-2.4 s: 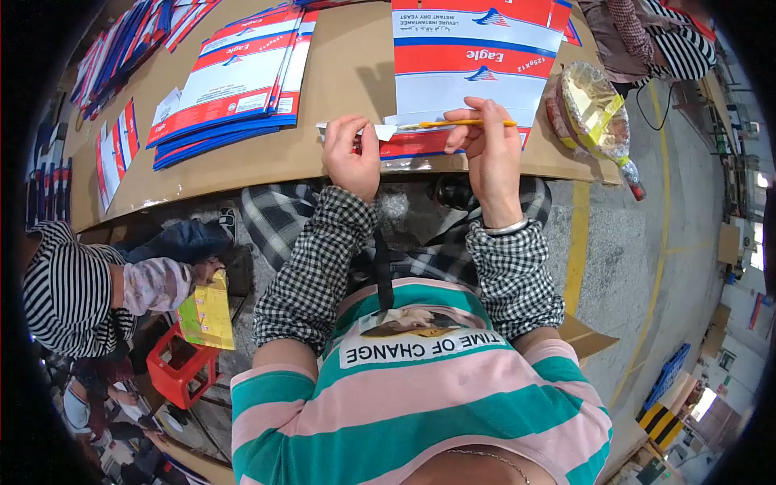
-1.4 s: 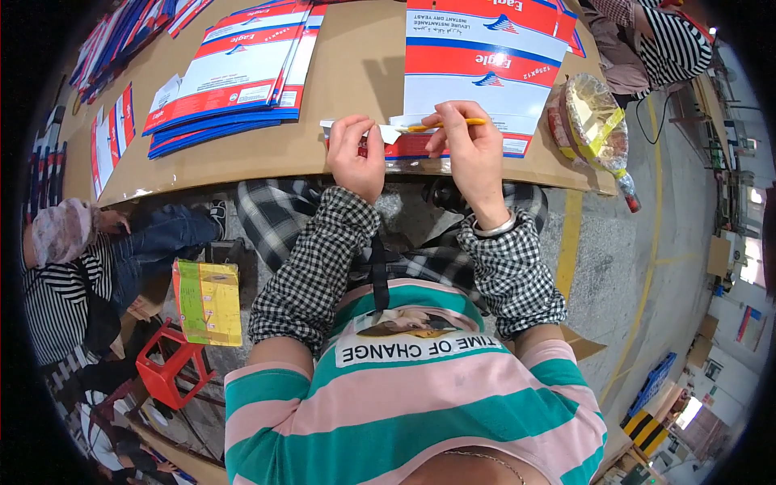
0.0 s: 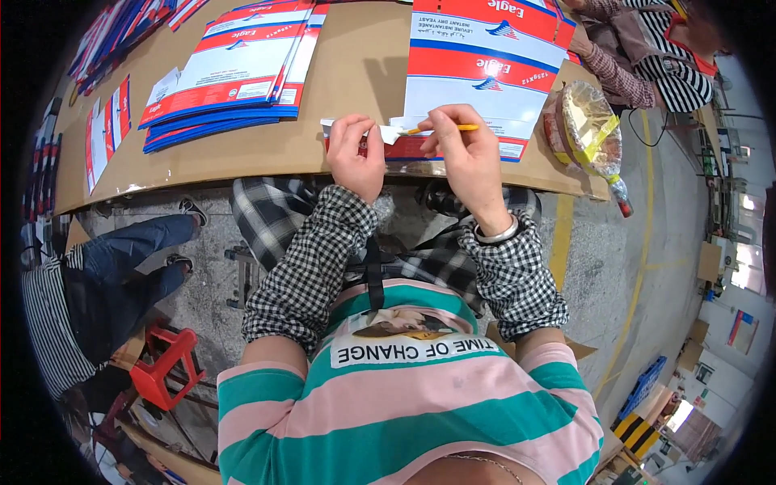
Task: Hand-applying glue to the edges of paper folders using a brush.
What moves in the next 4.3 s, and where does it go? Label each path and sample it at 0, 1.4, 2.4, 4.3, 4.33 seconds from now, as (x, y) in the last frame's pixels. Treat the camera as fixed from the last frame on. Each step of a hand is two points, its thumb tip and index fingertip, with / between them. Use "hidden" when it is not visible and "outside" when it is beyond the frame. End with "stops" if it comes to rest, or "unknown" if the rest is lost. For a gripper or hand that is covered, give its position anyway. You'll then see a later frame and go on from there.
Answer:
yellow-handled glue brush: (436, 129) (539, 161) (547, 103) (603, 93) (602, 90)
red, white and blue Eagle paper folder: hidden (444, 106) (416, 65) (388, 48) (383, 46)
right hand: (436, 117)/(432, 118) (539, 162)/(528, 143) (505, 117)/(512, 107) (559, 100)/(552, 110) (558, 101)/(551, 111)

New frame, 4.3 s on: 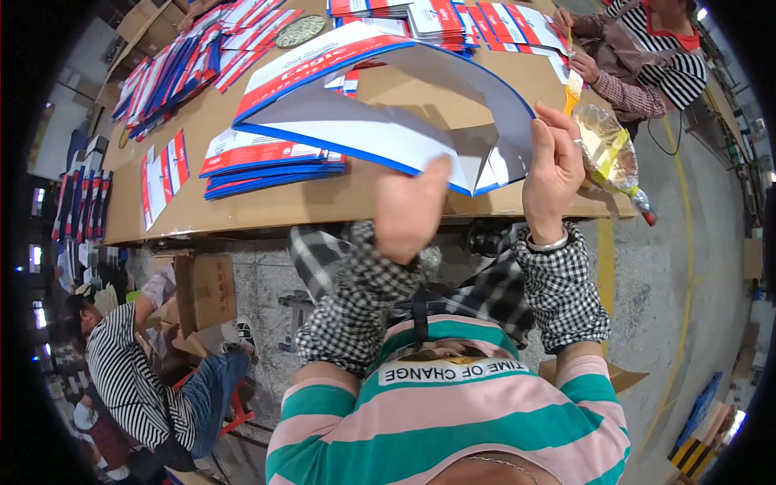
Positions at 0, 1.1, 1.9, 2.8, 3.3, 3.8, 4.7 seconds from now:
yellow-handled glue brush: (570, 103) (572, 134) (554, 142) (577, 139) (557, 155) (561, 160) (562, 165)
red, white and blue Eagle paper folder: (394, 109) (497, 108) (387, 139) (388, 39) (399, 19) (405, 19) (411, 36)
left hand: (438, 158)/(418, 135) (491, 167)/(489, 153) (484, 158)/(491, 152) (460, 56)/(466, 62) (466, 34)/(465, 34) (472, 30)/(471, 34) (475, 42)/(471, 44)
right hand: (536, 124)/(534, 135) (558, 138)/(543, 139) (504, 159)/(532, 130) (546, 142)/(562, 121) (538, 176)/(538, 158) (546, 184)/(542, 168) (549, 191)/(538, 175)

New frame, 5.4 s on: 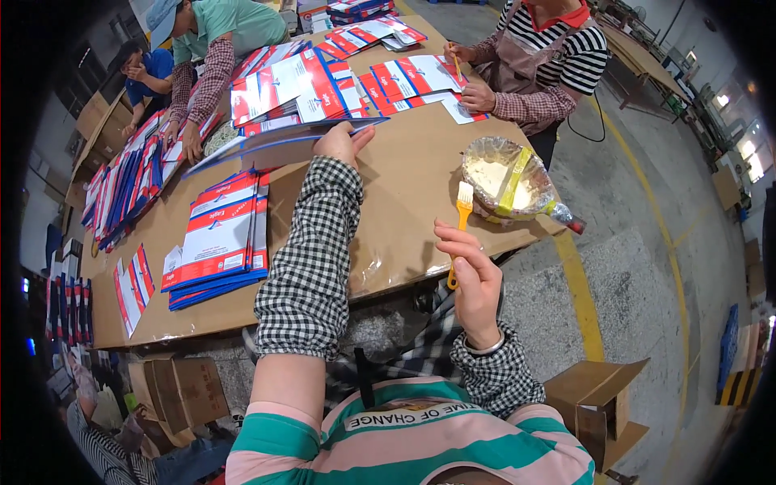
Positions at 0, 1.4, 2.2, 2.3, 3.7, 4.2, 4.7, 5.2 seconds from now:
yellow-handled glue brush: (461, 230) (416, 117) (429, 130) (431, 134) (429, 138) (433, 139) (413, 175) (409, 198)
red, white and blue Eagle paper folder: (289, 143) (284, 133) (309, 104) (317, 105) (291, 133) (306, 126) (281, 186) (300, 171)
left hand: (350, 125)/(351, 125) (356, 132)/(364, 138) (371, 135)/(385, 137) (371, 137)/(385, 139) (366, 143)/(375, 142) (363, 161)/(361, 157) (348, 200)/(341, 188) (306, 241)/(285, 217)
right hand: (455, 260)/(440, 247) (381, 133)/(381, 130) (409, 116)/(406, 124) (408, 121)/(405, 128) (395, 143)/(397, 142) (406, 138)/(402, 141) (377, 181)/(389, 170) (363, 209)/(401, 179)

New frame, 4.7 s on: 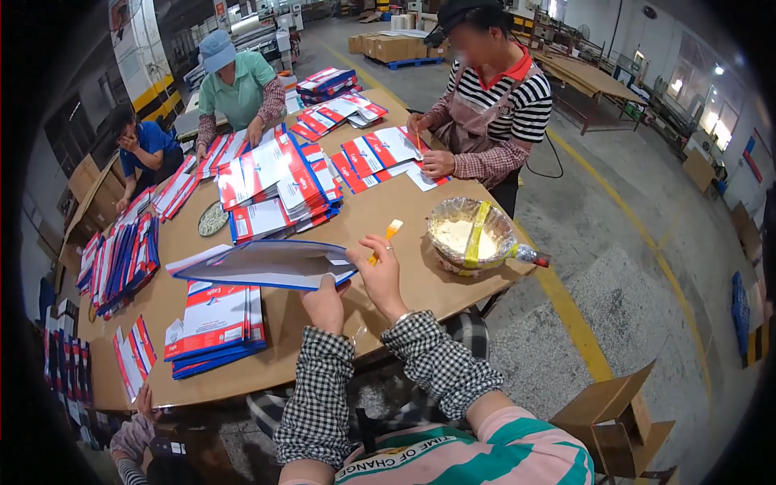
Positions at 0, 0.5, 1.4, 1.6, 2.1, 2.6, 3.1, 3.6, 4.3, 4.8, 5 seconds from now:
yellow-handled glue brush: (382, 245) (381, 265) (394, 277) (388, 276) (415, 268) (511, 214) (464, 216) (467, 215) (480, 219) (361, 291) (363, 294)
red, white and blue Eagle paper folder: (269, 264) (284, 250) (332, 262) (328, 260) (320, 251) (313, 240) (322, 248) (323, 254) (330, 251) (362, 246) (365, 246)
left hand: (328, 273)/(321, 263) (296, 311)/(275, 291) (316, 321)/(302, 317) (310, 313)/(305, 316) (318, 316)/(318, 311) (325, 301)/(324, 296) (323, 316)/(322, 312) (324, 320)/(322, 317) (329, 319)/(326, 309) (344, 313)/(320, 300) (345, 314)/(320, 300)
right hand: (351, 253)/(360, 243) (343, 280)/(372, 249) (354, 300)/(382, 266) (348, 301)/(376, 264) (391, 296)/(409, 248) (517, 206)/(510, 195) (468, 204)/(467, 205) (470, 203)/(471, 206) (494, 204)/(488, 205) (367, 281)/(364, 279) (366, 284)/(364, 284)

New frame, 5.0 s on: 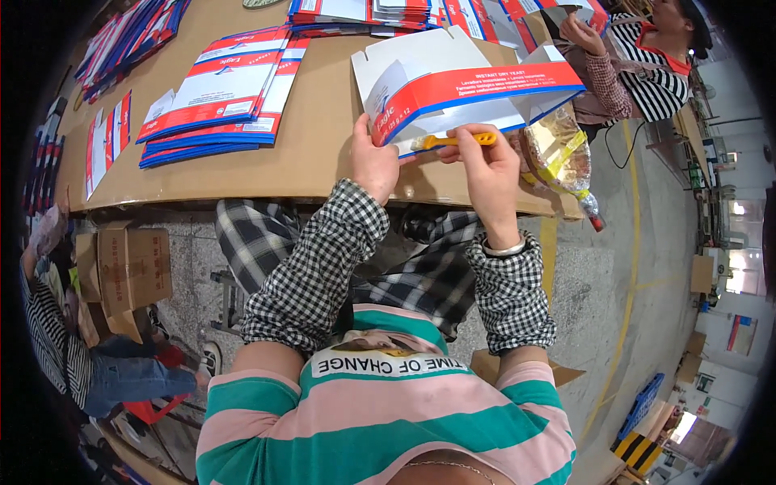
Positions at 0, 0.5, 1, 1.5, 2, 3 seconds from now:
yellow-handled glue brush: (451, 141) (450, 138) (461, 136) (539, 182) (460, 139) (463, 134)
red, white and blue Eagle paper folder: (461, 90) (464, 88) (465, 81) (466, 73) (485, 57) (479, 69)
right hand: (464, 132)/(458, 130) (468, 130)/(462, 130) (470, 131)/(465, 132) (574, 174)/(561, 162) (463, 124)/(466, 98) (457, 133)/(455, 114)

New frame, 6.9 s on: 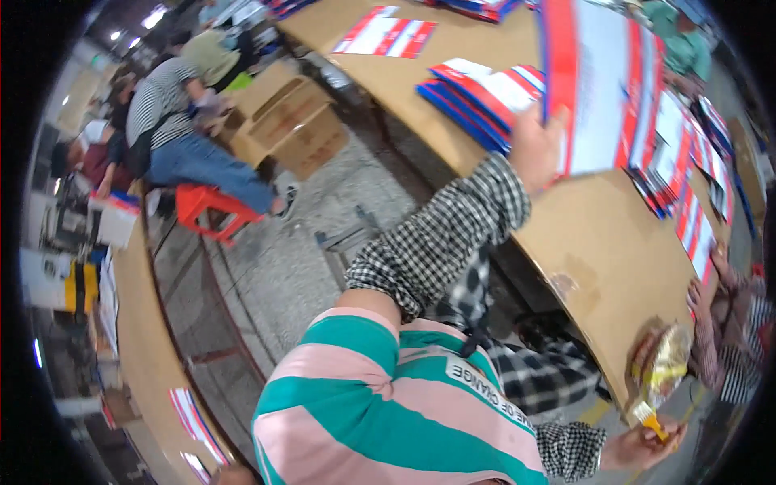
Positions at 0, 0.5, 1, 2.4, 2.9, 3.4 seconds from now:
yellow-handled glue brush: (654, 426) (649, 400) (647, 396) (631, 372) (591, 347) (584, 353)
red, white and blue Eagle paper folder: (600, 91) (524, 111) (526, 115) (536, 110) stops
left hand: (566, 109)/(573, 106) (517, 141)/(514, 136) (511, 130)/(511, 139) (513, 204)/(510, 203) (562, 265)/(560, 262) (646, 195)/(637, 181)
right hand: (672, 443)/(682, 426) (676, 410)/(680, 391) (674, 404)/(678, 384) (658, 381)/(659, 366) (615, 353)/(611, 341) (607, 353)/(600, 343)

